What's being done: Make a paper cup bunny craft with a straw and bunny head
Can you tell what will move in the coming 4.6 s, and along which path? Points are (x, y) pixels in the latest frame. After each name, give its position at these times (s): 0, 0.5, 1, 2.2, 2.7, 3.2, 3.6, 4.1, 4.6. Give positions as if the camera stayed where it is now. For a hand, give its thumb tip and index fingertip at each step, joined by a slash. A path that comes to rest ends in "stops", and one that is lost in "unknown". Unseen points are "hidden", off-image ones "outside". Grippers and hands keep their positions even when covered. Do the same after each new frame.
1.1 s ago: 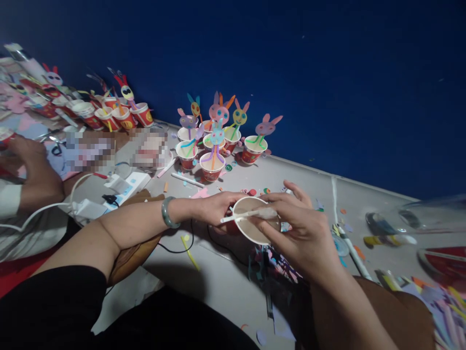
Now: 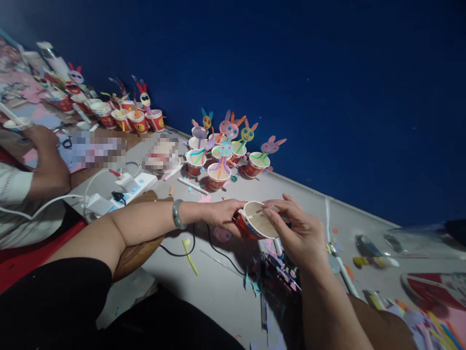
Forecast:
red paper cup: (255, 222) (253, 221) (254, 211) (258, 208) (254, 210) (257, 204) (255, 205) (254, 209) (255, 227)
white straw: (258, 211) (254, 212) (260, 203) (262, 211) (256, 211) (264, 192) (263, 191) (262, 198) (258, 212)
left hand: (248, 242)/(258, 225) (246, 244)/(255, 226) (250, 233)/(261, 216) (255, 222)/(260, 192) (253, 220)/(261, 194) (254, 230)/(269, 203) (250, 227)/(262, 212) (246, 232)/(263, 217) (241, 248)/(254, 234)
right hand: (266, 210)/(264, 213) (259, 210)/(258, 212) (268, 206)/(278, 190) (246, 224)/(244, 226) (245, 223)/(240, 221) (273, 214)/(306, 201) (282, 199)/(277, 197) (278, 196)/(272, 194) (264, 206)/(258, 204)

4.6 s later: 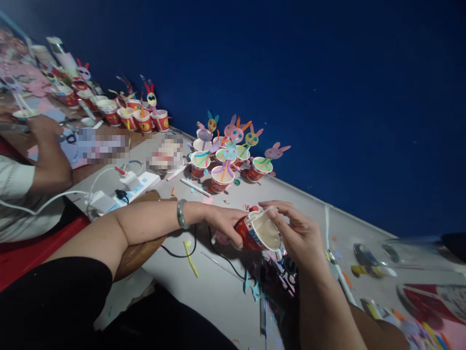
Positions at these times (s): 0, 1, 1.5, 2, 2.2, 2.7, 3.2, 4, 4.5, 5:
red paper cup: (258, 231) (261, 241) (259, 228) (256, 238) (256, 238) (259, 232) (260, 236) (257, 209) (257, 206) (256, 205)
white straw: (261, 217) (265, 229) (265, 222) (264, 234) (265, 232) (267, 222) (269, 222) (266, 189) (265, 192) (267, 193)
left hand: (244, 252)/(256, 238) (244, 260)/(262, 243) (248, 251)/(270, 226) (241, 245)/(258, 232) (241, 247)/(257, 233) (247, 252)/(259, 237) (244, 256)/(259, 239) (247, 222)/(257, 217) (256, 229)/(259, 218) (260, 226)/(263, 211)
right hand: (268, 211)/(262, 209) (271, 235)/(263, 228) (277, 225)/(280, 218) (259, 233)/(255, 234) (260, 233)/(254, 235) (269, 228)/(268, 222) (269, 219)/(267, 224) (303, 204)/(282, 188) (259, 213)/(267, 188) (262, 211)/(270, 189)

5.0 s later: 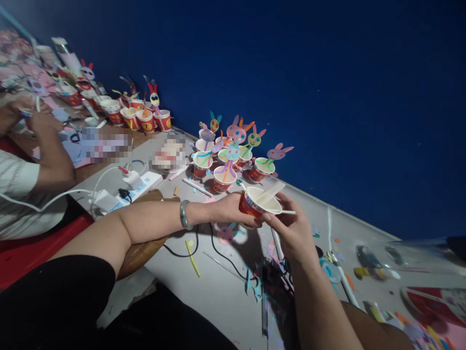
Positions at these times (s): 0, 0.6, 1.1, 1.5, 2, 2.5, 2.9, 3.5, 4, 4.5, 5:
red paper cup: (259, 205) (260, 220) (261, 228) (261, 239) (262, 228) (262, 230) (262, 233) (261, 249) (264, 237) stops
white straw: (270, 193) (268, 213) (269, 217) (270, 228) (274, 218) (274, 224) (273, 228) (270, 239) (275, 227) stops
left hand: (263, 226)/(266, 212) (259, 244)/(267, 219) (260, 254)/(264, 236) (251, 259)/(261, 241) (256, 251)/(267, 219) (254, 250)/(268, 217) (250, 252)/(268, 220) (243, 270)/(263, 246) (251, 258)/(265, 229) (246, 260)/(268, 231) (250, 258)/(272, 230)
right hand: (265, 211)/(273, 190) (277, 206)/(278, 208) (278, 215)/(276, 214) (276, 221)/(274, 222) (276, 221)/(277, 213) (276, 226)/(274, 224) (275, 230)/(269, 228) (274, 241)/(264, 242) (276, 231)/(278, 223) (277, 231)/(272, 229) (274, 231)/(269, 225)

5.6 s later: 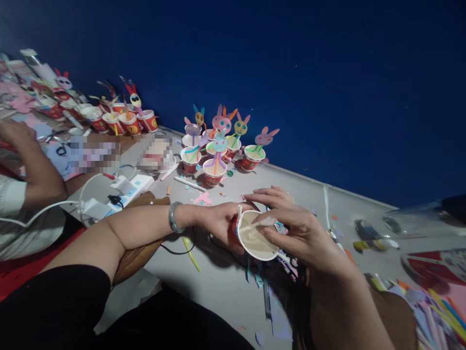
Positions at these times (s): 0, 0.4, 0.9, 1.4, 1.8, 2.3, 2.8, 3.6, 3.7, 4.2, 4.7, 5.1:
red paper cup: (254, 234) (254, 230) (253, 210) (247, 193) (248, 194) (246, 199) (239, 203) (235, 212) (235, 214) (236, 222) (242, 213) (242, 212)
white straw: (258, 225) (256, 218) (261, 197) (255, 178) (251, 178) (247, 179) (240, 188) (239, 195) (239, 198) (242, 200) (248, 200) (253, 199)
left hand: (242, 257)/(256, 232) (244, 255)/(256, 226) (250, 239)/(260, 216) (255, 217)/(259, 196) (254, 221)/(262, 197) (244, 178)/(246, 172) (246, 186)/(245, 182) (248, 197)/(239, 193) (249, 202)/(242, 193) (248, 212)/(249, 192) (249, 214)/(255, 191) (250, 212)/(258, 194)
right hand: (258, 225)/(251, 228) (257, 220)/(251, 221) (272, 194)/(265, 192) (269, 194)/(273, 173) (249, 203)/(263, 172) (246, 204)/(262, 172) (236, 208)/(253, 174) (233, 220)/(242, 186) (238, 214)/(243, 192) (243, 201)/(244, 204) (253, 195)/(254, 197) (257, 193)/(258, 196)

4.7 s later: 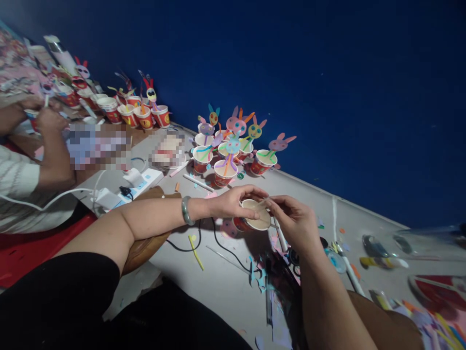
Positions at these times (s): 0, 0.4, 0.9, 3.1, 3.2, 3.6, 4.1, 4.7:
red paper cup: (252, 217) (253, 216) (245, 224) (243, 211) (243, 210) (243, 211) (244, 213) (244, 216)
white straw: (259, 205) (265, 205) (256, 204) (252, 193) (252, 191) (253, 193) (251, 197) (253, 199)
yellow glue tube: (383, 262) (383, 262) (383, 262) (384, 265) (382, 264) (326, 233) (392, 206) (299, 204)
left hand: (260, 219)/(267, 196) (262, 217)/(270, 200) (265, 210)/(261, 210) (260, 192)/(258, 197) (260, 192)/(258, 197) (261, 195)/(258, 200) (260, 195)/(258, 201) (263, 198)/(260, 205)
right hand: (265, 200)/(265, 203) (270, 199)/(269, 201) (263, 201)/(262, 204) (365, 257)/(373, 266) (366, 257)/(372, 265) (322, 231)/(309, 229) (372, 202)/(376, 213) (295, 210)/(292, 201)

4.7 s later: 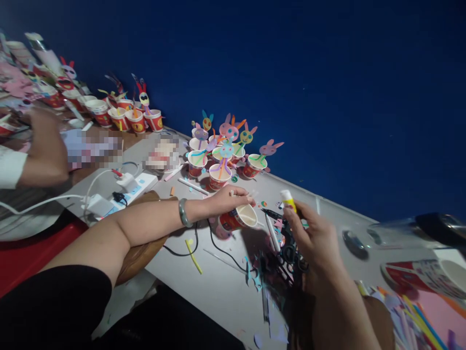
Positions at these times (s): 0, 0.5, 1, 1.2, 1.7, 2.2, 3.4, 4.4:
red paper cup: (240, 218) (240, 229) stops
yellow glue tube: (290, 204) (271, 223) (269, 223) (269, 222) (279, 224) (268, 223) stops
left hand: (257, 200)/(254, 206) (257, 210)/(256, 216) (257, 212)/(257, 219) (258, 212)/(256, 219) (259, 212)/(251, 219) (253, 213)/(256, 219) (254, 213)/(253, 219) (257, 211)/(254, 218)
right hand: (286, 210)/(283, 201) (264, 223)/(265, 215) (260, 220)/(263, 217) (261, 221)/(263, 216) (268, 220)/(275, 219) (259, 219)/(265, 218) (260, 223)/(262, 222) (259, 220)/(264, 218)

